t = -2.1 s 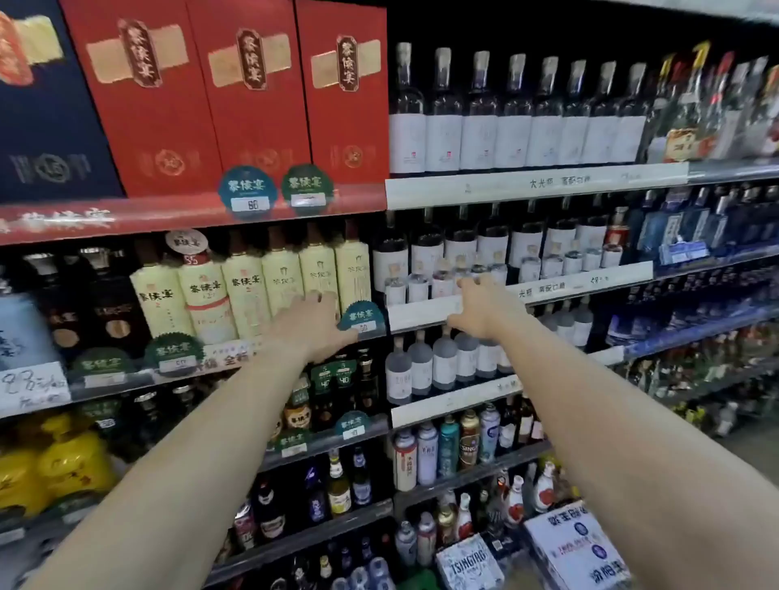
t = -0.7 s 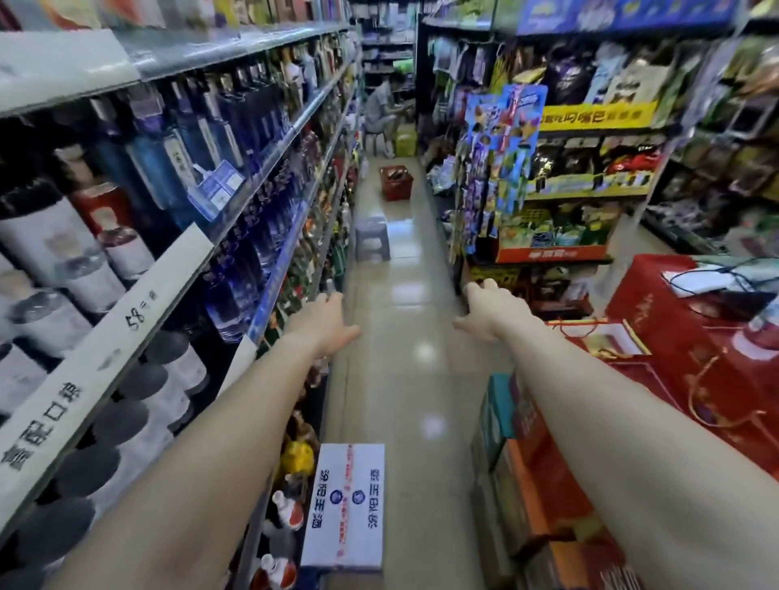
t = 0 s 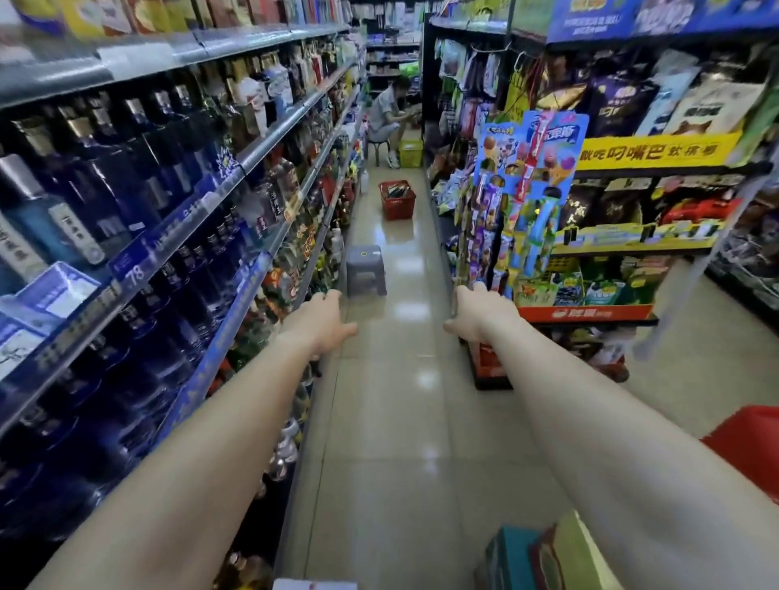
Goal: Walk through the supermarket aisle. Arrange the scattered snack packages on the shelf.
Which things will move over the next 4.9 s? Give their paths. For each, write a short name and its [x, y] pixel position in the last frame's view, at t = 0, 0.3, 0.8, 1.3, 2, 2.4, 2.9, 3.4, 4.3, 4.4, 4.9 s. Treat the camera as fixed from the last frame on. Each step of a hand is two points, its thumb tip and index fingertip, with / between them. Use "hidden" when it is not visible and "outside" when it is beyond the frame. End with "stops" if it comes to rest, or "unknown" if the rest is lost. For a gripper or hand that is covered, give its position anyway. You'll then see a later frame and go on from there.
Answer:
left hand: [358, 324]/[336, 292] [365, 267]/[347, 245] [353, 199]/[343, 191] [369, 171]/[362, 167] [389, 153]/[386, 151] [421, 152]/[423, 151] [454, 154]/[459, 155] [459, 162]/[466, 167] [449, 229]/[460, 229] [445, 227]/[456, 227] [455, 243]/[466, 243]
right hand: [446, 324]/[461, 301] [427, 264]/[438, 249] [392, 200]/[401, 192] [400, 175]/[407, 172] [412, 156]/[421, 156] [439, 160]/[448, 164] [463, 162]/[472, 168] [461, 166]/[469, 173] [450, 240]/[459, 245] [446, 239]/[455, 243] [450, 265]/[457, 271]

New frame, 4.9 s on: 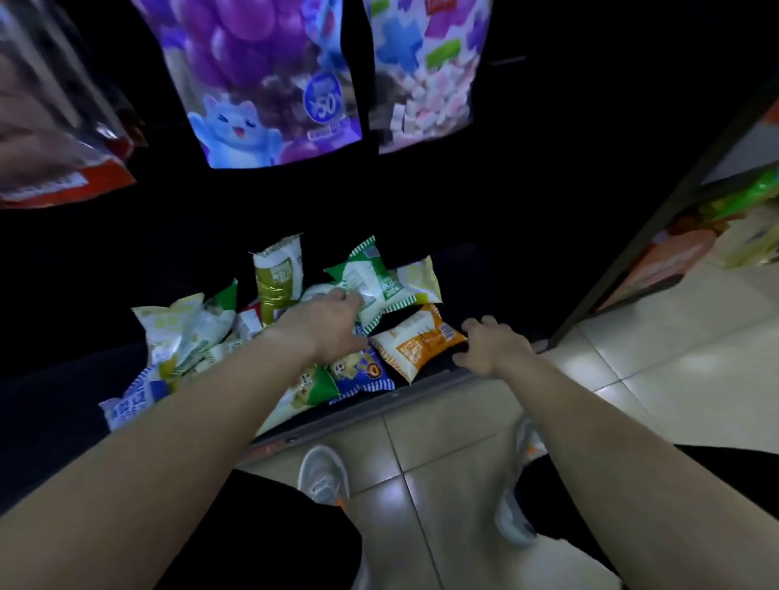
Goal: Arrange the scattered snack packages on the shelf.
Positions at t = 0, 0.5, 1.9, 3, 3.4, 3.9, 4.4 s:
orange and white snack bag: [416, 342] [413, 343] [463, 312] [467, 271] [452, 273] [437, 291] [451, 311]
left hand: [371, 334]/[362, 291] [393, 344]/[389, 317] [462, 308]/[455, 264] [440, 264]/[448, 235] [451, 287]/[424, 252] [436, 312]/[434, 249] [449, 332]/[458, 269]
right hand: [453, 359]/[466, 331] [422, 328]/[448, 326] [482, 316]/[484, 273] [443, 266]/[472, 217] [451, 268]/[459, 230] [459, 264]/[462, 219] [456, 315]/[461, 295]

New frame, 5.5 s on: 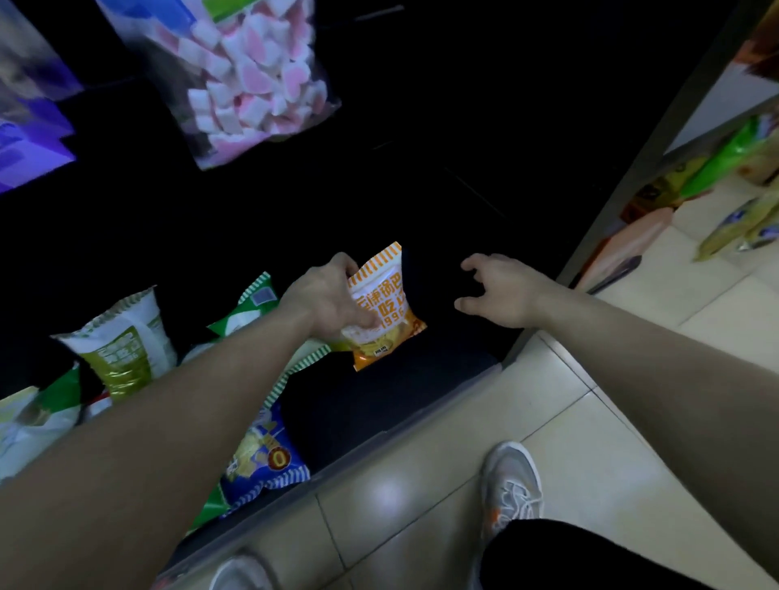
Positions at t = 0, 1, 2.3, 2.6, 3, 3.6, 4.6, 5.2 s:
orange and white snack bag: [381, 307] [394, 248] [386, 233] stops
green and white snack bag: [262, 322] [262, 322] [262, 322] [262, 322] [258, 340] [282, 326] [305, 354] [312, 349]
left hand: [377, 318]/[351, 264] [388, 260]/[374, 211] [276, 308]/[262, 263] [206, 387]/[184, 336] [202, 364]/[177, 322] [217, 338]/[190, 305] [288, 364]/[284, 321] [283, 369]/[278, 304]
right hand: [452, 302]/[463, 259] [428, 324]/[432, 306] [381, 297]/[387, 271] [301, 350]/[309, 308] [243, 354]/[287, 324] [293, 362]/[301, 312] [324, 379]/[308, 316] [317, 324]/[340, 308]

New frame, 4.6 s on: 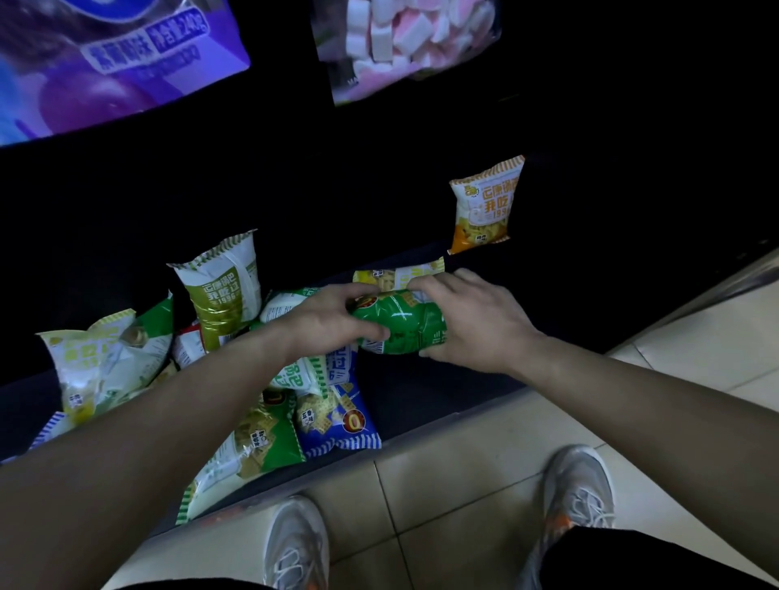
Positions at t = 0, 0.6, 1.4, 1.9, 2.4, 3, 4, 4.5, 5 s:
green and white snack bag: [402, 322] [410, 318] [418, 315] [434, 289] [507, 235] [513, 233] stops
yellow and white snack bag: [402, 276] [402, 276] [402, 276] [402, 276] [402, 276] [402, 276] [384, 294] [372, 286] [404, 303]
left hand: [389, 331]/[383, 284] [384, 336]/[383, 266] [408, 342]/[388, 304] [439, 286]/[413, 255] [509, 234]/[482, 215] [509, 240]/[478, 223] [323, 318]/[307, 273] [331, 314]/[317, 275] [367, 300]/[341, 225]
right hand: [420, 353]/[412, 283] [422, 294]/[440, 279] [439, 349]/[432, 262] [490, 286]/[506, 251] [526, 302]/[538, 295] [510, 320]/[522, 311] [421, 293]/[451, 284] [384, 291]/[408, 300] [433, 322]/[444, 278]

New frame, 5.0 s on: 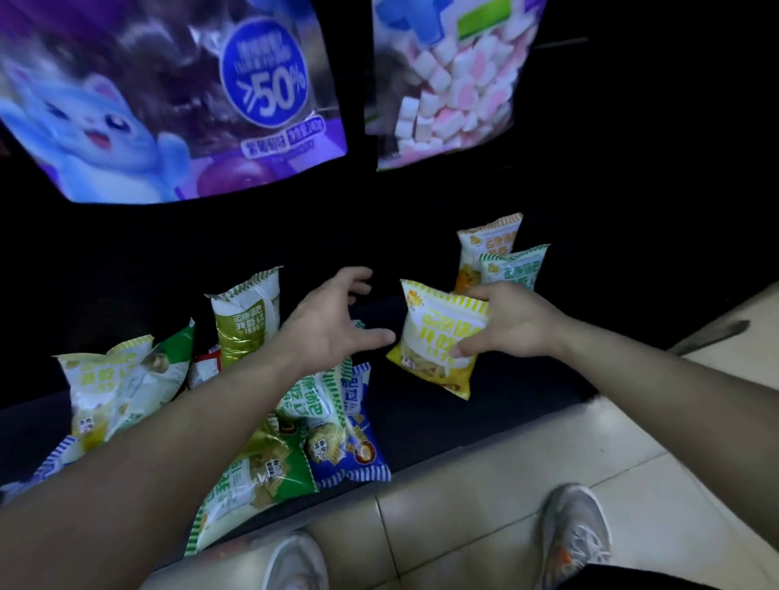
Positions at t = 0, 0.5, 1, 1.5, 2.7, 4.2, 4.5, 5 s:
yellow and white snack bag: [438, 338] [480, 372] [491, 320] [531, 318] [538, 310] stops
green and white snack bag: [315, 393] [315, 393] [315, 393] [315, 393] [315, 393] [390, 364] [416, 390] [493, 378]
left hand: [394, 335]/[371, 268] [481, 375]/[475, 317] [507, 317]/[475, 282] [540, 317]/[507, 287] [435, 371]/[410, 314] [327, 375]/[306, 298] [404, 388]/[392, 325] [494, 367]/[468, 319]
right hand: [451, 357]/[458, 318] [511, 389]/[506, 330] [610, 350]/[626, 316] [583, 373]/[591, 350] [512, 328]/[518, 301] [394, 379]/[402, 307] [421, 405]/[413, 331] [540, 351]/[543, 299]

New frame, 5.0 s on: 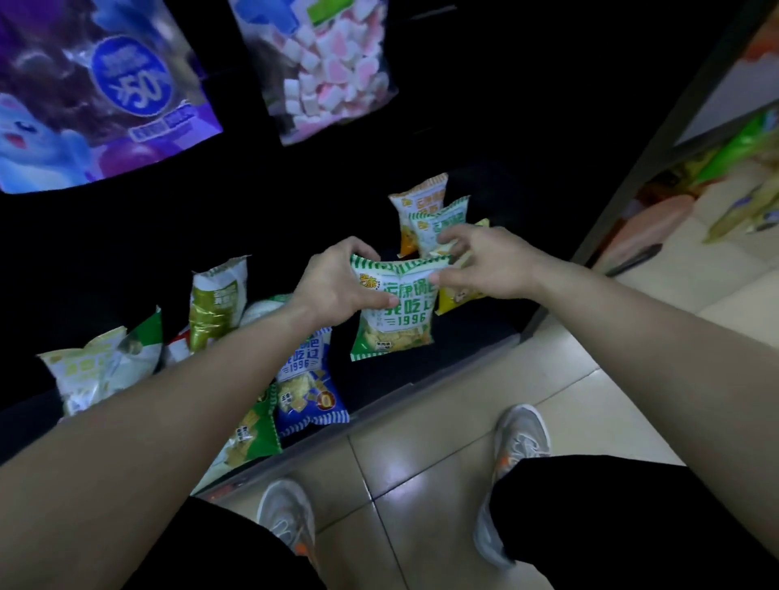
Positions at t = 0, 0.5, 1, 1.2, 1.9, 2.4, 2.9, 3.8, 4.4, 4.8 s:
green and white snack bag: [396, 305] [483, 302] [495, 293] [493, 295] [484, 295] stops
blue and white snack bag: [307, 383] [307, 383] [307, 383] [307, 383] [307, 383] [307, 383] [298, 382] [344, 319] [340, 295] [348, 289]
left hand: [397, 298]/[374, 262] [488, 299]/[459, 279] [498, 293]/[461, 269] [486, 303]/[457, 272] [458, 299]/[437, 261] [252, 376]/[237, 332] [213, 378]/[205, 344] [260, 342]/[245, 302] [319, 309]/[304, 261] [341, 294]/[317, 257]
right hand: [427, 277]/[436, 237] [551, 340]/[555, 327] [532, 344]/[543, 337] [532, 345]/[542, 337] [510, 328]/[517, 312] [351, 330]/[355, 295] [296, 380]/[329, 367] [342, 340]/[353, 300] [345, 326]/[341, 265] [392, 257]/[401, 223]

